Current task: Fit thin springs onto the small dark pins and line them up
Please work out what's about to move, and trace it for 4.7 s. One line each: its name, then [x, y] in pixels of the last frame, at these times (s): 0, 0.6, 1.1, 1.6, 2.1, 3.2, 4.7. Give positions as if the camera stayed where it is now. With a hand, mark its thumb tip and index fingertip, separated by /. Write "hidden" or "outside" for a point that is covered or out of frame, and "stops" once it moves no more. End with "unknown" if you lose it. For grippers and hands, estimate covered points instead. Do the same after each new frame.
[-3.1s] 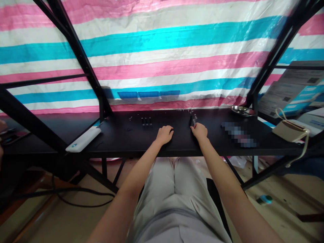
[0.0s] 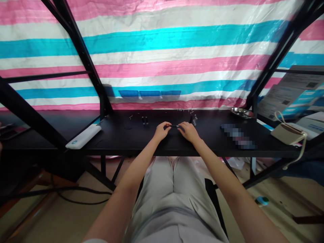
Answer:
small dark pin with metal tip: [172, 126] [173, 127] [173, 127] [173, 127] [173, 126] [174, 128] [192, 121]
right hand: [178, 129]/[178, 126] [178, 129]/[177, 129] [178, 129]/[177, 128] [178, 128]/[178, 128] [178, 127]/[178, 127] [179, 130]/[178, 129] [189, 124]/[190, 125]

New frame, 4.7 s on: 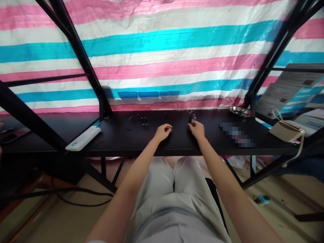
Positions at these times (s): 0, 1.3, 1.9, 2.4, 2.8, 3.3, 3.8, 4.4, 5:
small dark pin with metal tip: [146, 122] [146, 122] [146, 122] [146, 122] [146, 122] [146, 121] [145, 121] [158, 119] [169, 125]
left hand: [171, 130]/[172, 128] [171, 130]/[172, 129] [171, 130]/[172, 129] [170, 130]/[171, 129] [170, 130]/[171, 128] [157, 118]/[160, 116] [144, 120]/[145, 117] [159, 119]/[159, 119] [168, 126]/[169, 125]
right hand: [188, 124]/[189, 125] [192, 126]/[193, 125] [192, 126]/[194, 126] [192, 126]/[194, 126] [194, 126]/[194, 128] [184, 126]/[185, 129] [178, 129]/[180, 132] [178, 129]/[180, 132] [177, 129]/[178, 128]

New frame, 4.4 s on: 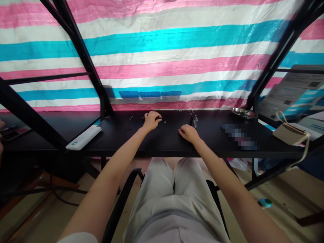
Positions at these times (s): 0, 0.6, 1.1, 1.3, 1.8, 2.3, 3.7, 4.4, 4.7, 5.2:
small dark pin with metal tip: [160, 119] [171, 126] [171, 126] [171, 127] [170, 126] [170, 126] [172, 127] [175, 130] [175, 129] [189, 125]
left hand: [160, 120]/[161, 119] [170, 126]/[170, 125] [171, 128]/[172, 126] [171, 128]/[172, 126] [170, 127]/[171, 126] [170, 126]/[170, 125] [167, 125]/[167, 124] [175, 132]/[175, 129] stops
right hand: [180, 130]/[181, 133] [179, 130]/[179, 129] [178, 129]/[178, 129] [179, 129]/[178, 129] [179, 128]/[178, 128] [179, 128]/[178, 128] [178, 130]/[177, 129] [176, 132]/[175, 131] [177, 133]/[176, 132] [187, 127]/[188, 128]

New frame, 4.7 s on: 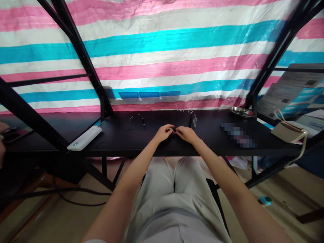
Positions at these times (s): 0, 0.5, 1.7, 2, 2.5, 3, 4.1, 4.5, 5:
small dark pin with metal tip: [174, 129] [188, 124] [193, 125] stops
left hand: [173, 130]/[174, 127] [172, 130]/[173, 127] [173, 131]/[173, 128] [173, 131]/[173, 129] [173, 131]/[174, 129] [173, 131]/[173, 129] [173, 131]/[173, 129] [173, 132]/[174, 129] [177, 135]/[178, 133]
right hand: [176, 133]/[175, 131] [186, 127]/[187, 127] [193, 127]/[194, 127] [193, 127]/[195, 128] [193, 128]/[195, 129] [193, 127]/[196, 128] [194, 126]/[197, 125] [197, 122]/[201, 119] [180, 129]/[179, 128]

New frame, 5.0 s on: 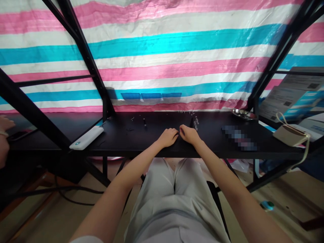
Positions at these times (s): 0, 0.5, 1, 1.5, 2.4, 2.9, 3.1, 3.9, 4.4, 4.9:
small dark pin with metal tip: [145, 122] [145, 122] [145, 122] [147, 123] [173, 130] stops
left hand: [178, 136]/[179, 134] [168, 134]/[170, 132] [143, 123]/[149, 122] [147, 122]/[147, 124] [172, 132]/[175, 130] [172, 131]/[173, 130] [171, 130]/[172, 129] [170, 130]/[171, 128] [173, 135]/[175, 132] [176, 133]/[177, 131]

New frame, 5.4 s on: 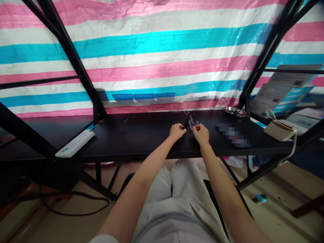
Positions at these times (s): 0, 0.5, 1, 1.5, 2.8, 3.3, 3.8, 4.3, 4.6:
small dark pin with metal tip: [184, 128] [186, 129] [185, 129] [185, 128] [180, 127] [165, 126] [165, 126] stops
left hand: [185, 130]/[184, 129] [187, 131]/[186, 132] [186, 131]/[184, 127] [184, 131]/[185, 127] [178, 127]/[179, 126] [161, 125]/[161, 124] [161, 125]/[162, 124] [165, 128]/[166, 126] [167, 129]/[167, 127]
right hand: [193, 127]/[194, 129] [192, 130]/[192, 131] [191, 131]/[194, 131] [191, 131]/[194, 131] [189, 132]/[189, 133] [172, 131]/[172, 131] [172, 130]/[172, 130] stops

